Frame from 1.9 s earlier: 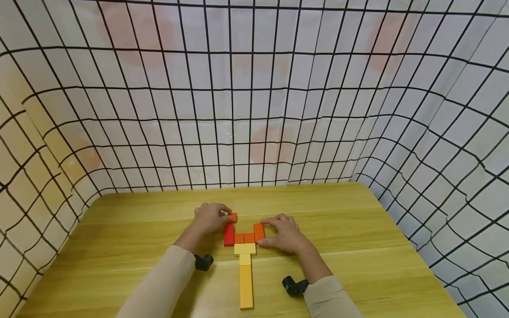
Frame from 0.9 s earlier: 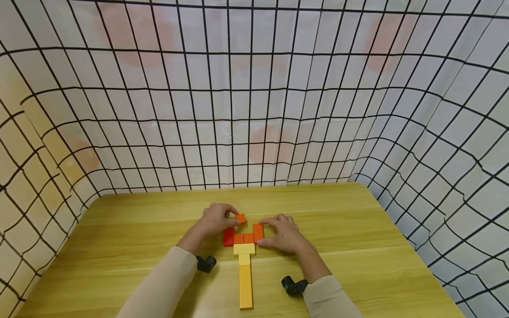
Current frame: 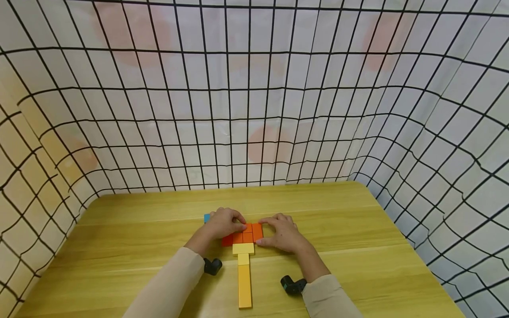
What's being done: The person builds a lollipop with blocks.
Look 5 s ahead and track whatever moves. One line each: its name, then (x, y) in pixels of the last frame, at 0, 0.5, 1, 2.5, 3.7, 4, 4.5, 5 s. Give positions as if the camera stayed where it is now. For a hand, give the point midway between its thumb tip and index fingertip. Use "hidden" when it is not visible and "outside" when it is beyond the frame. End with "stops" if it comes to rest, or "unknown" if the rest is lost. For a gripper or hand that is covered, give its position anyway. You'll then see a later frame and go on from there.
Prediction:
small orange cube block: hidden hidden hidden hidden (285, 234) (284, 234) (278, 228) (261, 224)
left hand: (250, 226) (246, 220) (233, 230) stops
right hand: (260, 231) (260, 231) (260, 231) (263, 228) (292, 234) (290, 235) (283, 228) (265, 225)

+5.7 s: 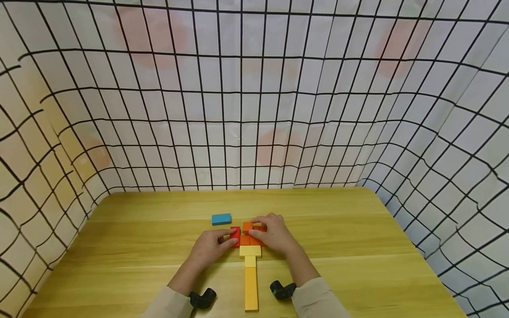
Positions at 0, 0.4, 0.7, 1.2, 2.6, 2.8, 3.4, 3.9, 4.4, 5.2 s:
blue rectangular block: (222, 219) (222, 219) (222, 219) (222, 219) (222, 219) (222, 219) (222, 219) (222, 219) (223, 219) (240, 218)
left hand: (241, 234) (241, 234) (241, 234) (241, 234) (241, 234) (241, 233) (223, 217) (219, 219) (220, 220) (238, 218)
right hand: (253, 227) (250, 227) (250, 229) (252, 226) (267, 233) stops

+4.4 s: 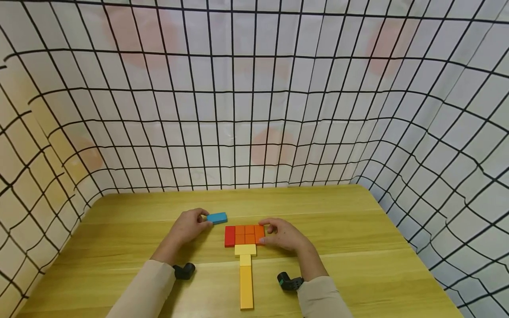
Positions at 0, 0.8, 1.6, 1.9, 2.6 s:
blue rectangular block: (217, 218) (234, 217) (243, 220) stops
left hand: (215, 219) (233, 217) (241, 217) stops

